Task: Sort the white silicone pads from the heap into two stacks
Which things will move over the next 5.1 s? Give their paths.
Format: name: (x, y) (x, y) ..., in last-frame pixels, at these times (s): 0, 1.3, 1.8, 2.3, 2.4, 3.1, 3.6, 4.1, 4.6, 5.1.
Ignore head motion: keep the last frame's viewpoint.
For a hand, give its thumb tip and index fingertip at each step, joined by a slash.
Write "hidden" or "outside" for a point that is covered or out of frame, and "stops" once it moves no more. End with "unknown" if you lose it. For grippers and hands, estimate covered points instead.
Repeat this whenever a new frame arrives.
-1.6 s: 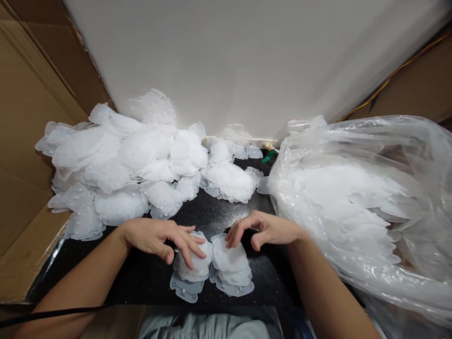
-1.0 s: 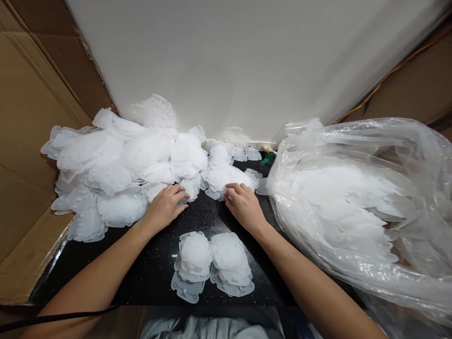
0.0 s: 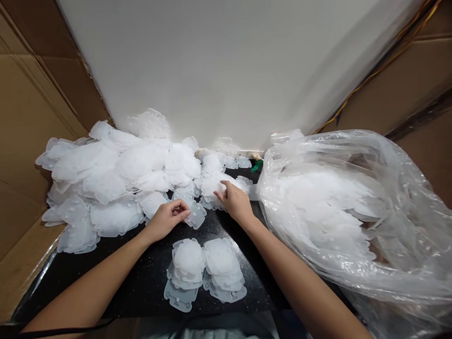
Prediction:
translucent white silicone pad: (194, 215) (190, 212) (187, 216) (190, 216) (191, 216) (192, 220) (193, 219) (235, 172) hidden hidden
translucent white silicone pad: (218, 195) (215, 214) (215, 215) (207, 223) (207, 223) (208, 226) (209, 225) (237, 187) (229, 187) (210, 214)
left hand: (191, 211)/(188, 213) (186, 202)/(191, 203) (196, 212)/(194, 209) (194, 200)/(198, 207) (195, 202)/(198, 205) (192, 200)/(188, 216) (194, 203)/(185, 219) (182, 192)/(189, 204) (181, 196)/(186, 203) (172, 217)/(172, 213)
right hand: (217, 192)/(220, 184) (221, 198)/(217, 206) (219, 201)/(214, 207) (198, 216)/(201, 220) (199, 214)/(202, 220) (200, 214)/(203, 220) (201, 214)/(203, 220) (247, 168)/(246, 174) (233, 182)/(232, 171) (217, 198)/(210, 204)

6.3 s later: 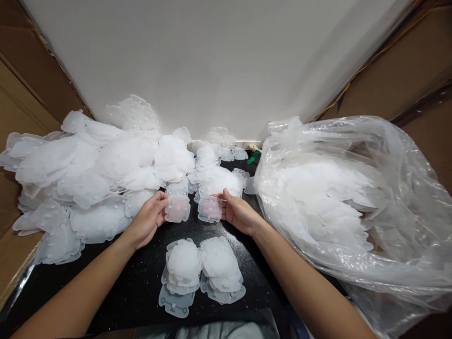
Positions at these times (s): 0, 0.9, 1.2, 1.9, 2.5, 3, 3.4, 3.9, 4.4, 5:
translucent white silicone pad: (210, 208) (210, 211) (209, 211) (210, 210) (209, 210) (209, 220) (210, 220) (217, 256) stops
translucent white silicone pad: (177, 208) (183, 216) (183, 217) (182, 216) (177, 207) (180, 213) (182, 217) (182, 265) stops
translucent white silicone pad: hidden hidden hidden hidden hidden hidden hidden (173, 209) (174, 207) (183, 220)
translucent white silicone pad: hidden hidden hidden hidden hidden hidden hidden hidden (209, 194) (202, 205)
left hand: (172, 198)/(167, 205) (176, 201)/(180, 205) (173, 196)/(183, 204) (184, 211)/(183, 208) (169, 211)/(177, 214) (176, 201)/(177, 199) (182, 210)/(181, 202) (185, 257)/(199, 250) (172, 212)/(176, 196) (182, 213)/(185, 210)
right hand: (222, 188)/(211, 198) (218, 193)/(209, 199) (220, 190)/(210, 200) (219, 190)/(211, 200) (213, 207)/(212, 205) (214, 213)/(208, 207) (214, 207)/(211, 201) (214, 249)/(206, 242) (215, 199)/(211, 193) (210, 207)/(211, 202)

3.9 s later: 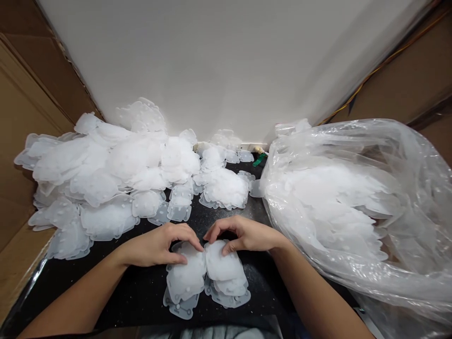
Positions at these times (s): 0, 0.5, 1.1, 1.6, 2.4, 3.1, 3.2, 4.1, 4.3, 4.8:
translucent white silicone pad: (179, 209) (179, 208) (188, 221) (189, 220) (185, 218) (181, 214) stops
translucent white silicone pad: hidden (214, 196) (207, 206) (210, 205) (211, 207) (214, 215) stops
left hand: (190, 258)/(204, 250) (177, 212)/(181, 197) (187, 214)/(190, 210) (189, 215)/(192, 211) (179, 208)/(186, 202) (181, 205)/(179, 209) (181, 202)/(178, 207) (180, 211)/(182, 214) (184, 204)/(184, 199) (176, 194)/(182, 197)
right hand: (219, 250)/(211, 243) (220, 201)/(215, 195) (215, 208)/(216, 204) (214, 211)/(218, 201) (226, 219)/(217, 199) (215, 207)/(217, 209) (216, 207)/(215, 206) (224, 195)/(215, 202) stops

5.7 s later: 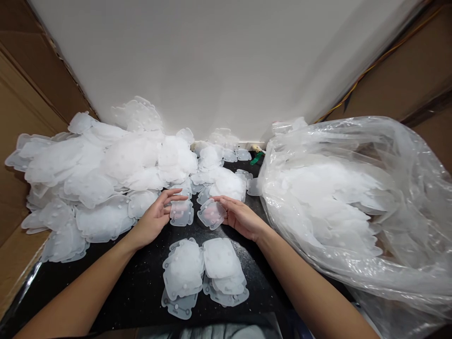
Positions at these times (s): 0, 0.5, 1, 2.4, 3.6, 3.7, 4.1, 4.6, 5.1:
translucent white silicone pad: (181, 213) (181, 213) (178, 218) (185, 264) stops
translucent white silicone pad: (212, 214) (207, 205) (209, 214) (222, 261) stops
translucent white silicone pad: hidden hidden hidden (178, 198) (180, 215) (180, 215) (181, 215) (187, 223) (182, 212)
translucent white silicone pad: hidden hidden hidden (216, 204) (208, 215) (208, 215) (207, 214) (205, 211) (211, 215)
left hand: (176, 213)/(182, 193) (182, 206)/(183, 211) (175, 198)/(182, 198) (177, 206)/(183, 203) (176, 196)/(185, 201) (176, 196)/(186, 201) (175, 196)/(187, 199) (177, 224)/(193, 213) (183, 206)/(182, 204)
right hand: (218, 200)/(211, 200) (214, 210)/(212, 210) (216, 201)/(209, 206) (223, 194)/(226, 199) (217, 199)/(209, 204) (219, 197)/(209, 200) (218, 199)/(210, 199) (213, 218)/(204, 216) (216, 203)/(214, 201)

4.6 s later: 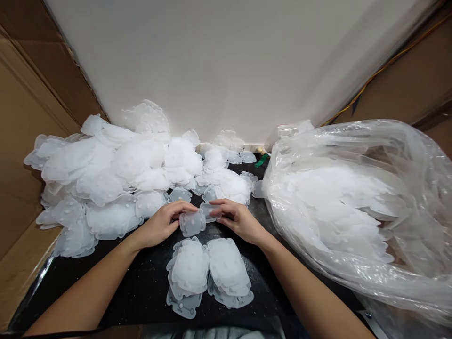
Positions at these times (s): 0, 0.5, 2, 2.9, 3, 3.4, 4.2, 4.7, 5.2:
translucent white silicone pad: (192, 222) (187, 212) (190, 260) stops
translucent white silicone pad: (210, 212) (215, 215) (227, 258) stops
translucent white silicone pad: (180, 196) (180, 196) (181, 198) (180, 199) (181, 200) (189, 208) (191, 213) stops
translucent white silicone pad: hidden hidden (214, 197) (209, 200) (211, 208) (212, 216) (216, 215) stops
left hand: (182, 223)/(198, 213) (188, 205)/(188, 203) (179, 207)/(184, 204) (178, 205)/(179, 190) (177, 205)/(179, 191) (186, 204)/(183, 206) (188, 202)/(194, 204) (186, 200)/(192, 200) (182, 202)/(189, 197)
right hand: (218, 218)/(210, 216) (221, 204)/(219, 202) (216, 214)/(207, 213) (219, 199)/(215, 201) (218, 204)/(218, 206) (220, 207)/(219, 197) (222, 205)/(222, 199) (224, 208)/(220, 202) (233, 213)/(217, 208)

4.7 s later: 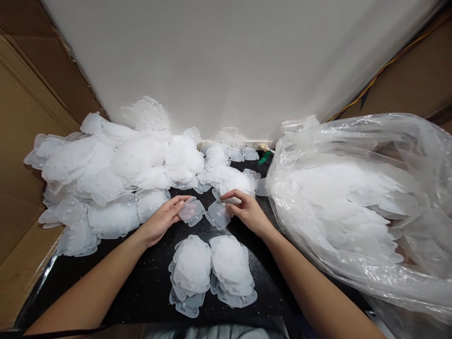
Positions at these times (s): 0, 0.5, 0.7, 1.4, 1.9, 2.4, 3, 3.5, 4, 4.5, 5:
stack of white silicone pads: (190, 273) (190, 273) (190, 273) (190, 273) (190, 273) (190, 273) (190, 278) (223, 241) (325, 148) hidden hidden
stack of white silicone pads: (232, 270) (232, 270) (232, 270) (232, 270) (232, 270) (232, 270) (227, 267) (291, 233) (375, 143) (371, 175) (371, 175)
translucent white silicone pad: (191, 211) (191, 211) (191, 211) (190, 212) (190, 213) (189, 258) hidden hidden hidden hidden hidden
translucent white silicone pad: (218, 215) (218, 213) (218, 213) (216, 211) (216, 212) (226, 249) hidden hidden hidden hidden hidden
left hand: (187, 199)/(194, 199) (183, 201)/(191, 195) (182, 212)/(191, 193) (190, 205)/(185, 208) (183, 194)/(192, 198) (194, 260)/(206, 235) (190, 291)/(199, 258) (231, 254)/(230, 215) (350, 133)/(343, 128) (324, 122)/(336, 124) (191, 210)/(194, 195)
right hand: (226, 206)/(222, 200) (236, 211)/(219, 207) (236, 212)/(218, 207) (222, 205)/(221, 204) (223, 199)/(219, 201) (224, 248)/(220, 230) (228, 283)/(225, 256) (293, 231)/(287, 190) (358, 135)/(366, 122) (294, 166)/(288, 163) (218, 207)/(217, 180)

